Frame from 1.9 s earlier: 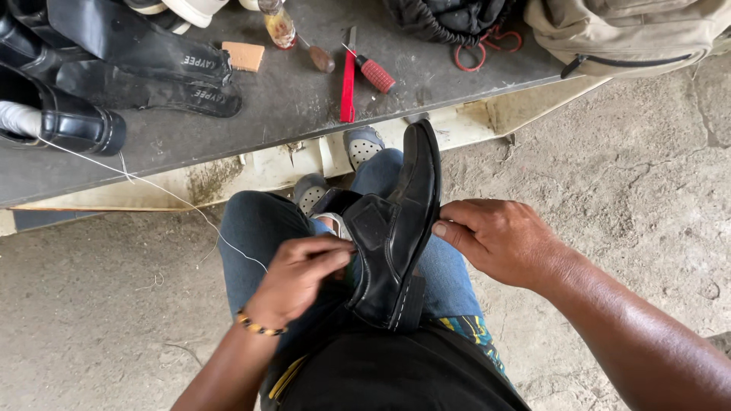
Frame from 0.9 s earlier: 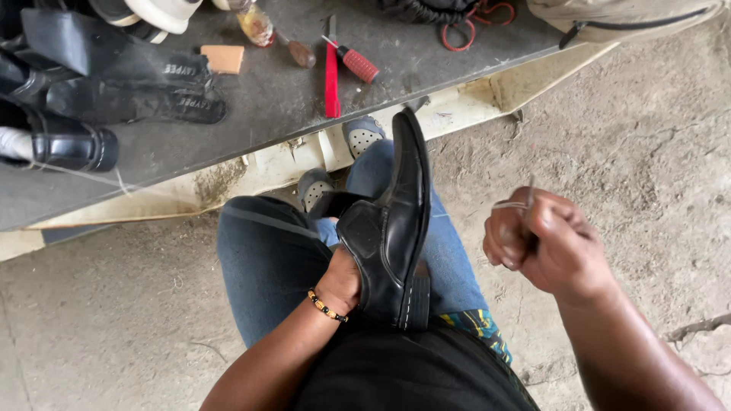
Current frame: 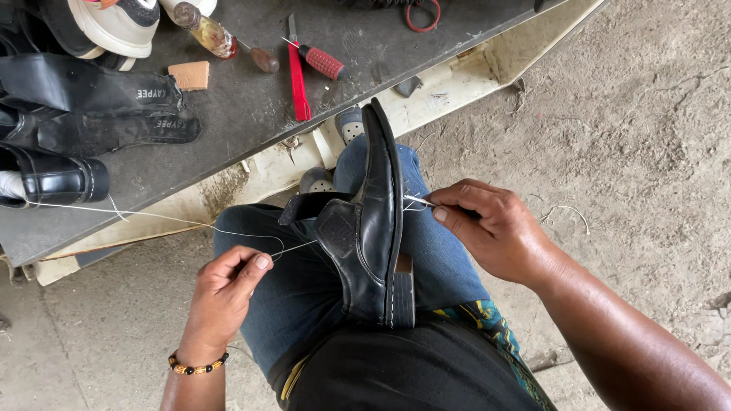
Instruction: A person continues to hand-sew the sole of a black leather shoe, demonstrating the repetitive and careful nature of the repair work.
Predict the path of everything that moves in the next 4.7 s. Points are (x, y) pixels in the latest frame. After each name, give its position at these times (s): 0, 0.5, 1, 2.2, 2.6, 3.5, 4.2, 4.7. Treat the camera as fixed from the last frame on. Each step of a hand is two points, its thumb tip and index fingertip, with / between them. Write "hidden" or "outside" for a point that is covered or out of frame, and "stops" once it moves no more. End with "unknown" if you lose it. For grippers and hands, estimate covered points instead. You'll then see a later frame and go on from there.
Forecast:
black leather shoe with strap: (371, 223) (369, 226) (365, 228) (361, 227) (364, 226) (378, 223) (353, 298) (352, 296)
stitching awl with dark handle: (450, 210) (443, 206) (424, 210) (428, 207) (465, 223) (492, 196) (436, 273) (434, 276)
white sewing thread: (223, 232) (217, 231) (215, 230) (211, 232) (212, 230) (214, 242) (205, 243) (207, 243)
left hand: (267, 264)/(272, 274) (341, 294)/(338, 295) (348, 296)/(335, 314) (277, 302)/(270, 298) (329, 280)/(330, 272) (366, 273)/(368, 264) (337, 300)/(349, 262) (334, 294)/(337, 238)
right hand: (438, 218)/(428, 210) (428, 218)/(418, 220) (423, 222)/(411, 221) (405, 215)/(403, 209) (441, 228)/(425, 199) (461, 203)/(463, 186) (426, 294)/(403, 258) (430, 294)/(407, 266)

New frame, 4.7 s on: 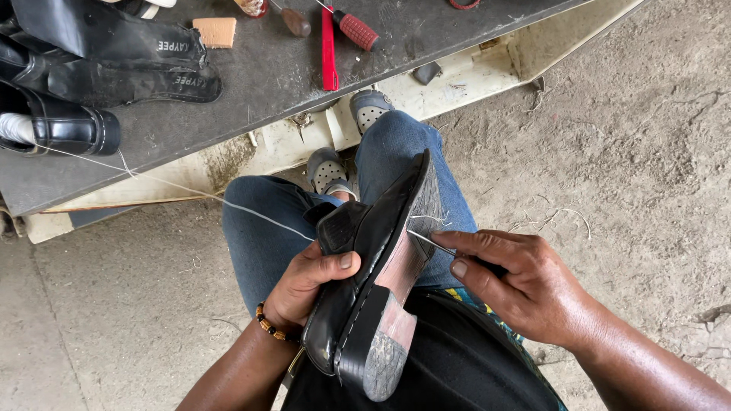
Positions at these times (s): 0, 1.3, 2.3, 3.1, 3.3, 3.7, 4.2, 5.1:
black leather shoe with strap: (371, 272) (339, 281) (306, 265) (326, 269) (327, 268) (328, 267) (320, 265) (318, 265)
stitching awl with dark handle: (463, 256) (384, 228) (353, 216) (368, 222) (369, 221) (378, 218) (389, 214) (393, 217)
white sewing thread: (228, 203) (204, 206) (171, 193) (166, 246) (178, 225) (184, 212) (175, 217) (159, 236)
left hand: (355, 267)/(358, 213) (334, 277)/(326, 257) (321, 253)/(315, 246) (238, 314)/(231, 294) (223, 319)/(229, 312) (292, 284)/(307, 274) (316, 245)/(330, 240) (213, 299)/(220, 300)
right hand: (458, 273)/(435, 244) (391, 239)/(363, 229) (342, 231)/(340, 234) (364, 229)/(362, 223) (366, 227)/(367, 227) (354, 230)/(363, 238) (360, 241)/(406, 224) (390, 226)/(380, 218)

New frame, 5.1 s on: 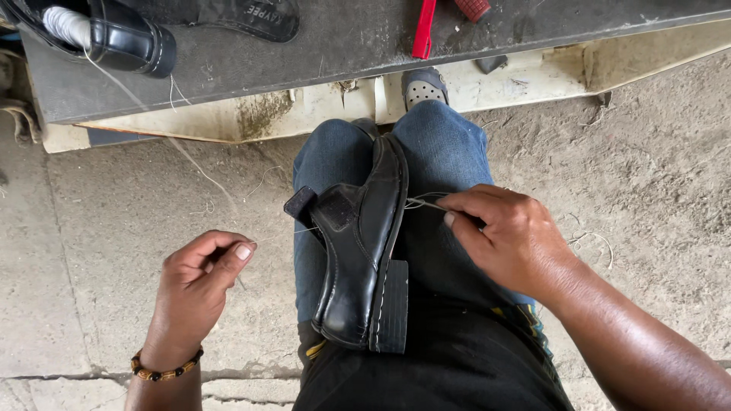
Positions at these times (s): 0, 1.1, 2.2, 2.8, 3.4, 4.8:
black leather shoe with strap: (365, 245) (363, 246) (392, 224) (430, 216) (432, 215) (374, 248)
stitching awl with dark handle: (457, 212) (537, 207) (524, 242) (521, 246) (515, 241) (442, 218)
white sewing thread: (211, 180) (235, 160) (269, 185) (281, 152) (280, 151) (239, 144)
left hand: (250, 256)/(256, 258) (240, 291)/(261, 294) (390, 248)/(398, 221) (411, 243)/(422, 219) (413, 243)/(423, 217) (385, 252)/(388, 227)
right hand: (452, 222)/(442, 210) (525, 218)/(506, 196) (526, 257)/(495, 227) (508, 257)/(487, 224) (505, 251)/(484, 224) (453, 231)/(412, 219)

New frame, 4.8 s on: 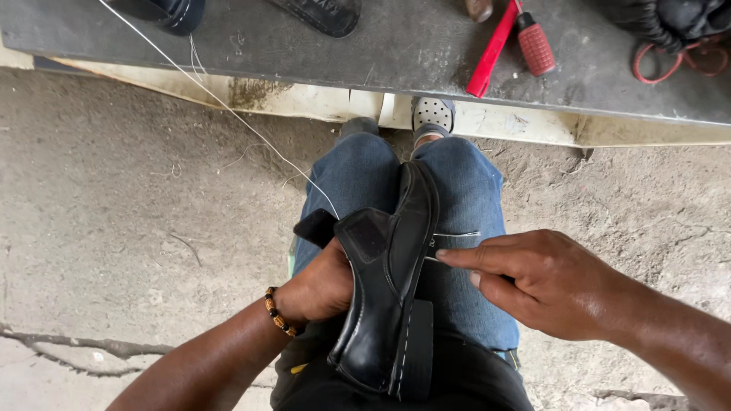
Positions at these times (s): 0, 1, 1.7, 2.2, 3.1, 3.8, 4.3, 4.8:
black leather shoe with strap: (388, 280) (373, 268) (371, 266) (368, 264) (400, 271) (396, 275) (382, 265) (379, 268)
stitching awl with dark handle: (471, 268) (455, 255) (450, 252) (445, 252) (462, 262) (458, 267) (483, 287) (464, 295)
white sewing thread: (263, 139) (254, 126) (246, 125) (243, 120) (226, 197) (256, 161) (263, 147) (272, 141)
left hand: (401, 287)/(406, 260) (394, 270)/(392, 249) (390, 266)/(389, 246) (392, 260)/(389, 249) (288, 279)/(293, 275) (398, 260)/(402, 248) (389, 262)/(384, 246) (348, 268)/(368, 259)
right hand: (479, 284)/(439, 262) (442, 264)/(413, 247) (435, 261)/(407, 248) (429, 261)/(400, 245) (451, 270)/(443, 258) (432, 271)/(452, 276) (491, 295)/(468, 315) (462, 303)/(443, 295)

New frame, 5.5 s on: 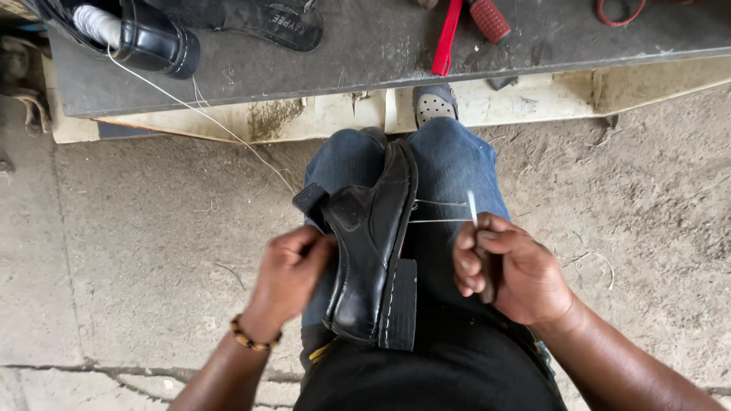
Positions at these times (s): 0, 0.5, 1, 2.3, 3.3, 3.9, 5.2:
black leather shoe with strap: (371, 245) (375, 245) (367, 245) (374, 245) (371, 243) (356, 243) (349, 256)
stitching awl with dark handle: (481, 245) (465, 228) (451, 224) (473, 232) (499, 220) (473, 242) (427, 264)
white sewing thread: (249, 146) (218, 145) (241, 154) (244, 159) (260, 163) (253, 135) (239, 145)
left hand: (330, 247)/(334, 257) (356, 263)/(349, 264) (341, 260)/(350, 251) (276, 287)/(262, 282) (236, 233)/(242, 236) (341, 264)/(352, 252) (328, 272)/(336, 254)
right hand: (481, 242)/(461, 247) (452, 236)/(446, 223) (447, 228)/(436, 223) (460, 237)/(443, 240) (461, 234)/(466, 213) (469, 257)/(459, 235) (419, 280)/(400, 252)

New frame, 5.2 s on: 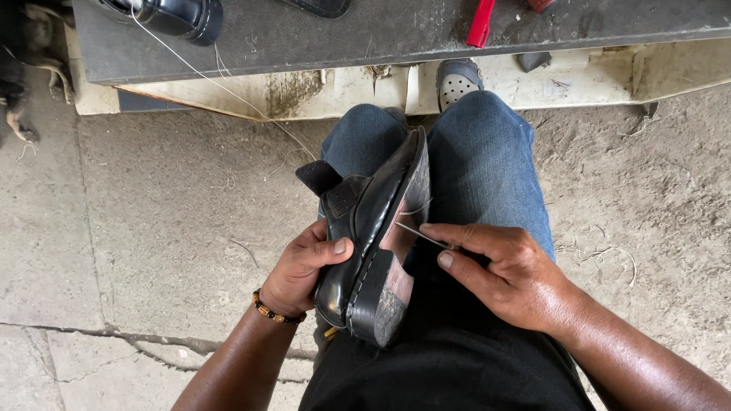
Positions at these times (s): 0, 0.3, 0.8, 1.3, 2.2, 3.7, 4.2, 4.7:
black leather shoe with strap: (371, 237) (378, 238) (409, 239) (402, 230) (394, 210) (412, 229) stops
stitching awl with dark handle: (455, 249) (460, 245) (493, 238) (480, 227) (440, 211) (470, 222) (486, 228) (519, 239)
white sewing thread: (265, 118) (270, 119) (280, 130) (270, 105) (273, 94) (269, 146) (283, 141) (283, 134)
left hand: (349, 253)/(358, 235) (365, 251)/(374, 235) (408, 257)/(416, 243) (416, 246)/(414, 231) (405, 228)/(402, 218) (380, 243)/(391, 235) (406, 232)/(414, 224) (367, 242)/(371, 216)
right hand: (446, 265)/(427, 235) (456, 261)/(432, 232) (497, 255)/(467, 225) (487, 241)/(447, 222) (458, 222)/(419, 209) (448, 229)/(444, 236) (452, 237)/(497, 248) (526, 233)/(499, 265)

